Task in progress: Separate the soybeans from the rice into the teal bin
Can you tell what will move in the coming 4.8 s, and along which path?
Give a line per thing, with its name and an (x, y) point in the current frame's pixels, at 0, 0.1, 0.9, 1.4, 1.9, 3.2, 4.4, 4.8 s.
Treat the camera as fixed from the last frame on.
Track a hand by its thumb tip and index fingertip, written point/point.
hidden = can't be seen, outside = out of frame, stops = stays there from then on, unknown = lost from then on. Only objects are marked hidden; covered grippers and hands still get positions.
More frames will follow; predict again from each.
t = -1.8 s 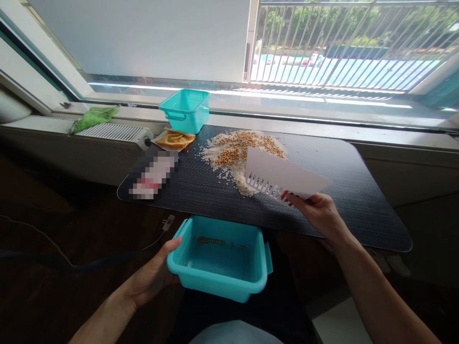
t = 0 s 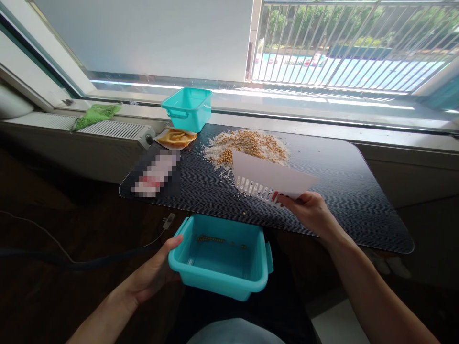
white slotted card: (267, 178) (269, 172) (266, 176) (255, 207) (261, 196) (272, 175) (273, 179) (272, 180)
right hand: (277, 194)/(276, 198) (277, 192)/(276, 196) (274, 194)/(275, 199) (269, 218)/(262, 215) (271, 215)/(264, 210) (279, 191)/(276, 192) (281, 200)/(278, 200) (279, 199)/(276, 201)

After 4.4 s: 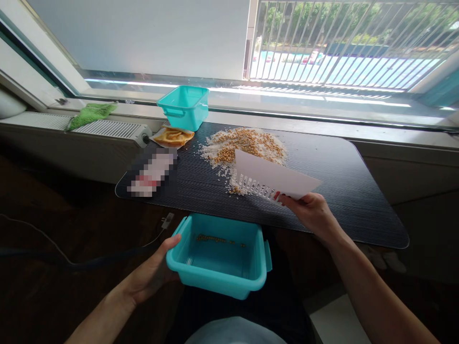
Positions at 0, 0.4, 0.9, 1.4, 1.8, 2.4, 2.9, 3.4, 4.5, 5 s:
white slotted card: (270, 177) (269, 178) (267, 180) (264, 184) (260, 191) (249, 192) (234, 204) (273, 183) (277, 170) (284, 180)
right hand: (279, 198)/(276, 198) (277, 197)/(273, 199) (275, 201)/(272, 200) (274, 203)/(270, 202) (271, 208)/(266, 203) (261, 210)/(255, 204) (249, 215)/(241, 212) (278, 201)/(274, 197) (282, 189)/(279, 187) (289, 199)/(285, 198)

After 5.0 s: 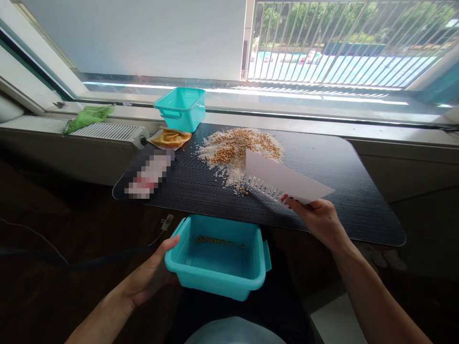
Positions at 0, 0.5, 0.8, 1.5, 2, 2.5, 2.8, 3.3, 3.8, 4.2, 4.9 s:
teal plastic bin: (217, 256) (218, 256) (218, 257) (218, 257) (218, 256) (218, 256) (218, 257) (218, 257) (219, 256) (218, 255) (207, 253)
white slotted card: (280, 180) (283, 193) (266, 210) (274, 182) (274, 189) (269, 201) (271, 174) (268, 176) (264, 178) (259, 180) (207, 192)
left hand: (178, 232)/(194, 236) (179, 232)/(195, 235) (180, 232)/(194, 236) (178, 233)/(195, 236) (179, 232)/(194, 235) (180, 232)/(197, 235) (178, 233)/(195, 235) (179, 232)/(195, 235) (178, 232)/(196, 235) (177, 232)/(195, 236) (165, 234)/(184, 235)
right hand: (285, 199)/(282, 198) (287, 211)/(283, 208) (280, 223)/(273, 218) (282, 201)/(278, 200) (282, 208)/(278, 206) (279, 222)/(272, 215) (275, 193)/(273, 192) (275, 194)/(272, 193) (271, 196)/(268, 196) (268, 199)/(265, 198) (222, 205)/(216, 201)

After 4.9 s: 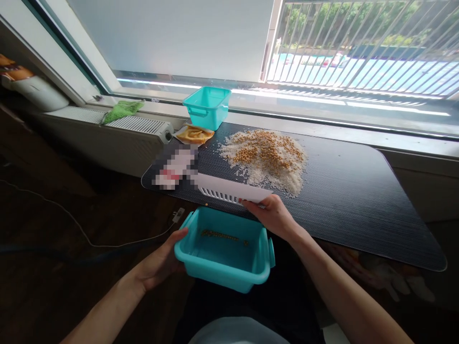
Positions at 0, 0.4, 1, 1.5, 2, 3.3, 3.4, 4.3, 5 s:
teal plastic bin: (224, 249) (228, 255) (239, 260) stops
white slotted card: (230, 190) (265, 209) (312, 177) (299, 177) (294, 183) (287, 193) (281, 198) (318, 178) (307, 180)
left hand: (187, 226)/(202, 229) (190, 228)/(206, 233) (204, 228)/(217, 234) stops
right hand: (244, 204)/(237, 199) (281, 223)/(271, 217) (316, 195)/(314, 193) (306, 195)/(302, 195) (304, 201)/(299, 202) (300, 214)/(293, 211) (295, 215)/(287, 210) (321, 199)/(319, 199) (315, 199)/(312, 202)

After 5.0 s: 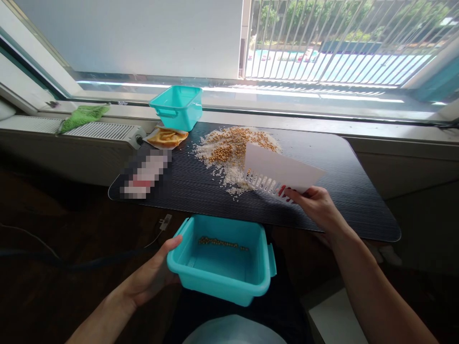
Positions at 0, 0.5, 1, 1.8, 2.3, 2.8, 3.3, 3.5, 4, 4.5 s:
white slotted card: (277, 172) (274, 176) (270, 179) (278, 186) (270, 192) (261, 190) (261, 204) (251, 207) (252, 201) (297, 180)
right hand: (285, 190)/(284, 193) (283, 193)/(282, 197) (280, 196)/(280, 199) (288, 205)/(286, 205) (284, 209)/(280, 208) (274, 209)/(268, 208) (274, 223)/(266, 215) (268, 221)/(260, 213) (265, 217)/(258, 214) (297, 199)/(295, 196)

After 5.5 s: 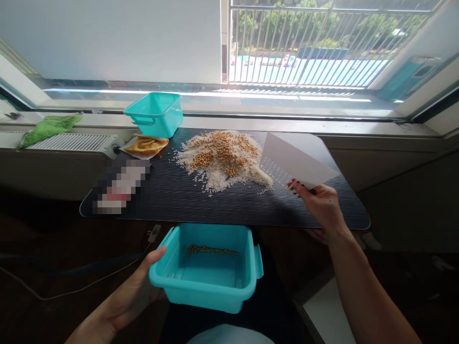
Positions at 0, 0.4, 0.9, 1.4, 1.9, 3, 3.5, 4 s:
teal plastic bin: (206, 267) (206, 267) (214, 271) (258, 279) (249, 280) (241, 275) (235, 273) (221, 272)
white slotted card: (293, 164) (288, 163) (292, 175) (304, 209) (278, 196) (273, 174) (259, 213) (241, 203)
left hand: (166, 240)/(182, 245) (167, 241)/(183, 243) (173, 243)/(190, 247) (209, 240)/(230, 252) (202, 242)/(221, 248) (198, 243)/(214, 246) (189, 241)/(211, 249) (171, 247)/(197, 250)
right hand: (292, 183)/(290, 184) (287, 183)/(285, 183) (292, 195)/(291, 196) (315, 229)/(307, 224) (292, 212)/(287, 206) (281, 192)/(280, 195) (273, 221)/(266, 216) (252, 218)/(245, 213)

